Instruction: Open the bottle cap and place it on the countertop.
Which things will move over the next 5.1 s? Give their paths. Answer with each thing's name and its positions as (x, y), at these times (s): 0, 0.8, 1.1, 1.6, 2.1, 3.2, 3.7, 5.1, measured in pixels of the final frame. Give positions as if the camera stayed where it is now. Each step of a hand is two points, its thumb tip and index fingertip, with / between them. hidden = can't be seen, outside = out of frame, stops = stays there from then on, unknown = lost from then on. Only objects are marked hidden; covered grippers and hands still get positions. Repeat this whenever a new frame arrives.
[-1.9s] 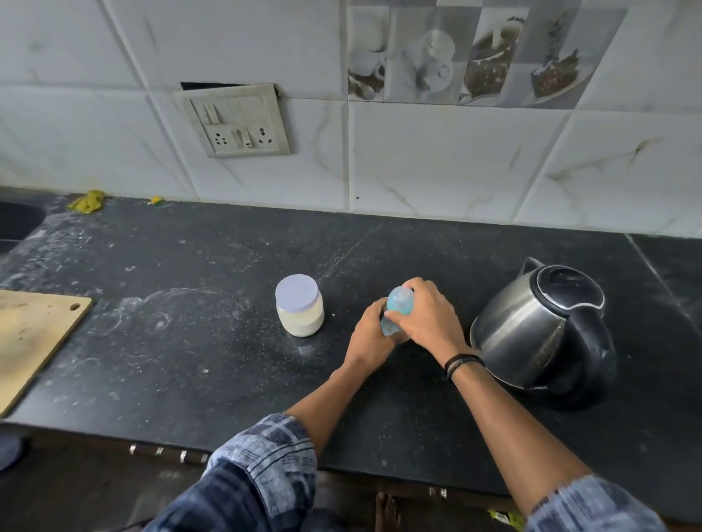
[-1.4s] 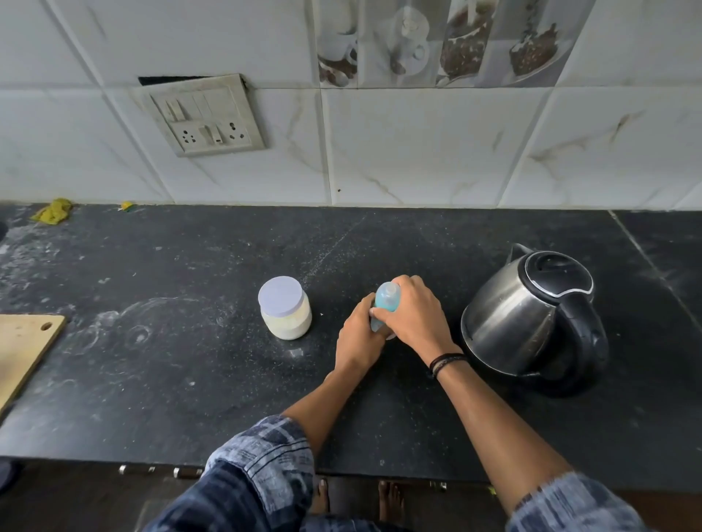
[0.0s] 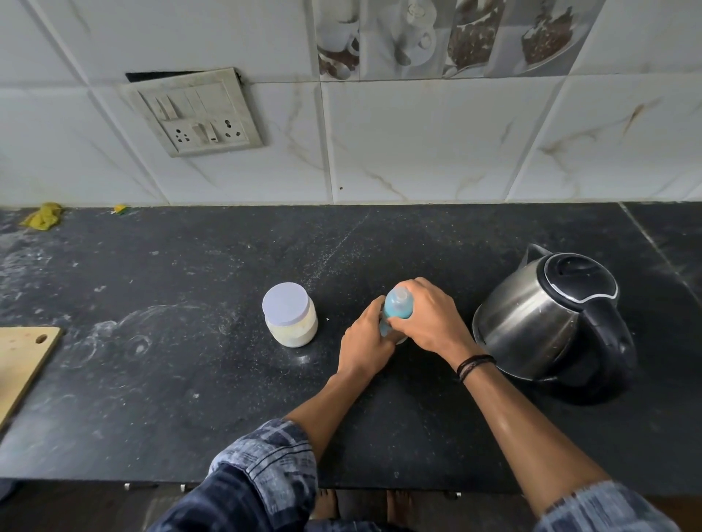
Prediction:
right hand: (389, 321)/(398, 289) (387, 321)/(391, 290) (396, 325)/(388, 289) (397, 327)/(387, 285) (394, 327)/(383, 280) (396, 328)/(379, 283) (383, 323)/(382, 281) (382, 324)/(382, 277)

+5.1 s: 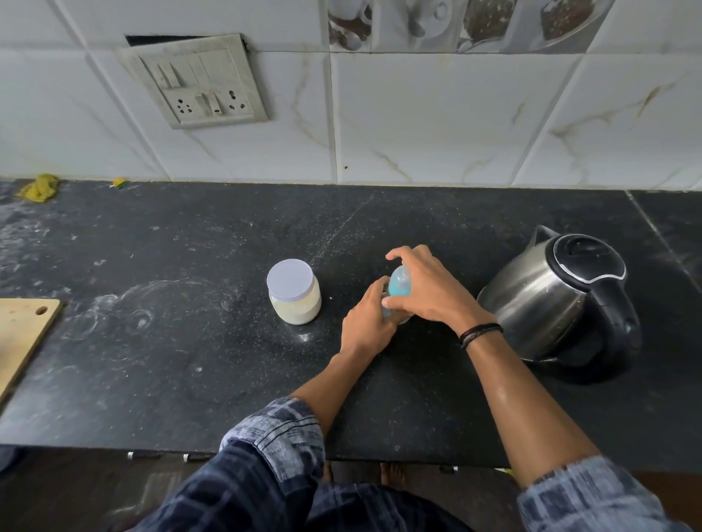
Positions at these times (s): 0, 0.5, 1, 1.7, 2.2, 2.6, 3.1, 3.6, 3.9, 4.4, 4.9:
teal baby bottle cap with clear cover: (400, 282) (401, 283) (401, 283) (400, 283) (401, 283) (401, 280) (400, 282) (401, 279) (414, 265) (437, 271) (433, 288)
right hand: (387, 302)/(388, 256) (397, 300)/(391, 265) (390, 304)/(389, 259) (388, 304)/(389, 261) (394, 301)/(389, 260) (382, 293)/(390, 260) (396, 298)/(389, 258) (396, 296)/(392, 257) (403, 282)/(407, 242) (429, 288)/(436, 256) (426, 306)/(432, 273)

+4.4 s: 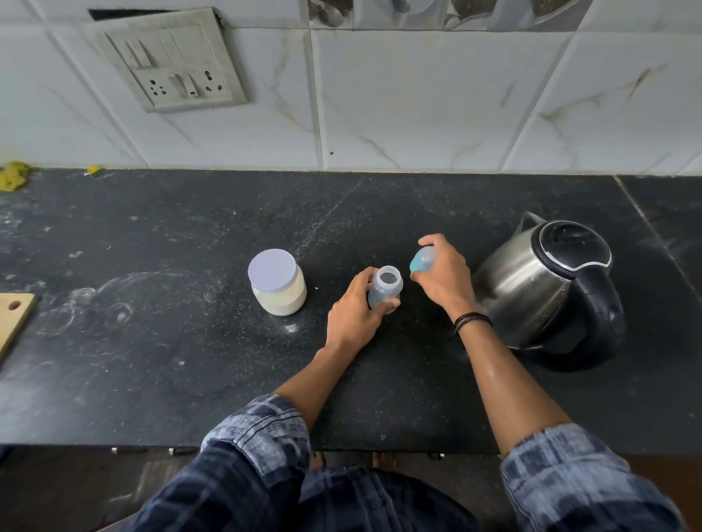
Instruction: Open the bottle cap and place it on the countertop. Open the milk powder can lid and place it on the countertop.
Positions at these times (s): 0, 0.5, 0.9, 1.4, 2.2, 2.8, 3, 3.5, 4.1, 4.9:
teal baby bottle cap with clear cover: (423, 260) (420, 277) stops
left hand: (395, 298)/(375, 270) (395, 300)/(375, 271) (396, 306)/(371, 272) (311, 316)/(290, 307) (292, 297)/(256, 272) (290, 294)/(257, 265) (290, 294)/(257, 265) (291, 294)/(258, 267) (299, 297)/(259, 265) (295, 302)/(270, 266)
right hand: (416, 277)/(423, 244) (412, 295)/(418, 262) (417, 298)/(419, 256) (314, 271)/(320, 253) (253, 287)/(279, 250) (254, 288)/(275, 251) (256, 289)/(275, 253) (258, 292)/(273, 255) (243, 290)/(275, 248) (250, 285)/(275, 253)

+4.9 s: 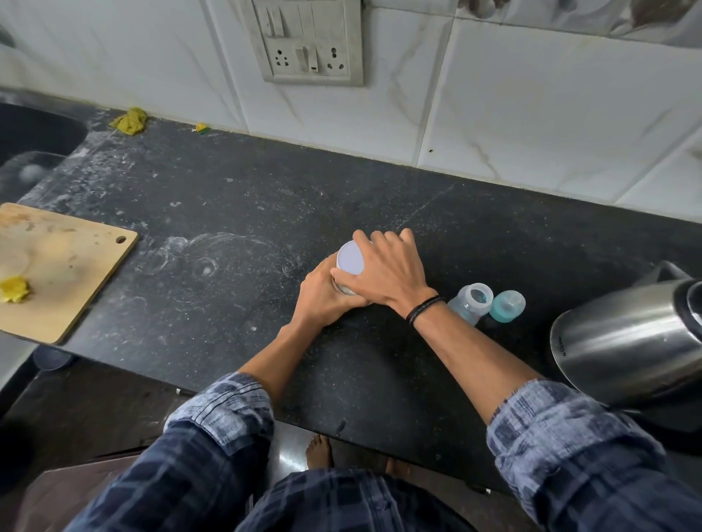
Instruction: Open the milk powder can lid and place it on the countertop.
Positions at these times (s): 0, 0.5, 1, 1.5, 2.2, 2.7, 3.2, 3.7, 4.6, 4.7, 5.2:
right hand: (336, 270)/(364, 243) (341, 277)/(356, 240) (341, 285)/(342, 237) (342, 280)/(356, 236) (344, 283)/(350, 228) (362, 282)/(343, 237) (355, 279)/(334, 233) (361, 277)/(343, 229) (348, 278)/(347, 230) (353, 279)/(347, 236) (350, 265)/(339, 228)

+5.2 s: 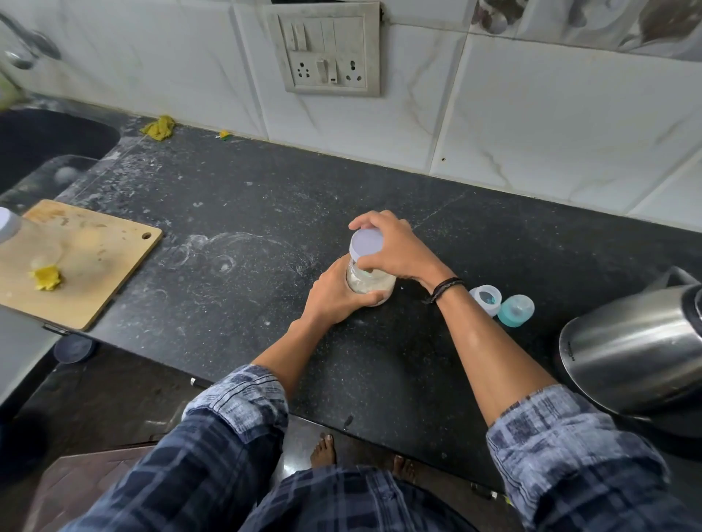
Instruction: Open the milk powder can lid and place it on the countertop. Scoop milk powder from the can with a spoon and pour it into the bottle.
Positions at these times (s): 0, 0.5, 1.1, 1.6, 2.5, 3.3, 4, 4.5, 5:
round lavender jar lid: (367, 243) (409, 277) (398, 334) stops
left hand: (385, 293)/(369, 264) (390, 294)/(374, 254) (387, 293)/(372, 255) (391, 294)/(372, 245) stops
right hand: (362, 263)/(352, 228) (391, 296)/(404, 257) (388, 358)/(412, 331) (393, 315)/(402, 294) (375, 258)/(356, 269) (378, 255)/(384, 272) (380, 255)/(369, 257) (371, 266)/(369, 260) (388, 259)/(389, 252)

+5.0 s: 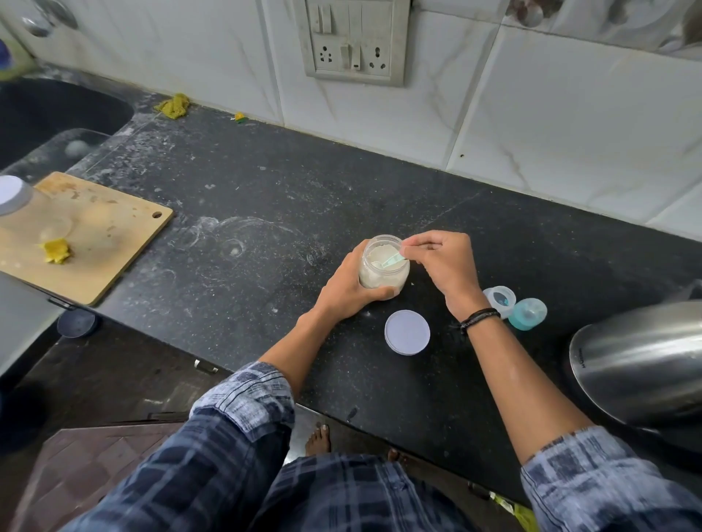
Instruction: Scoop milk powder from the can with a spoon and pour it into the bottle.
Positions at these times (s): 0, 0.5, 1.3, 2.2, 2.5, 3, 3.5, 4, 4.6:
right hand: (403, 253)/(404, 247) (415, 258)/(417, 254) (414, 258)/(417, 255) (414, 257)/(415, 256) (413, 258)/(414, 257) (415, 268)/(417, 265) (416, 251)/(412, 250) (395, 243)/(386, 247) (403, 257)/(404, 251)

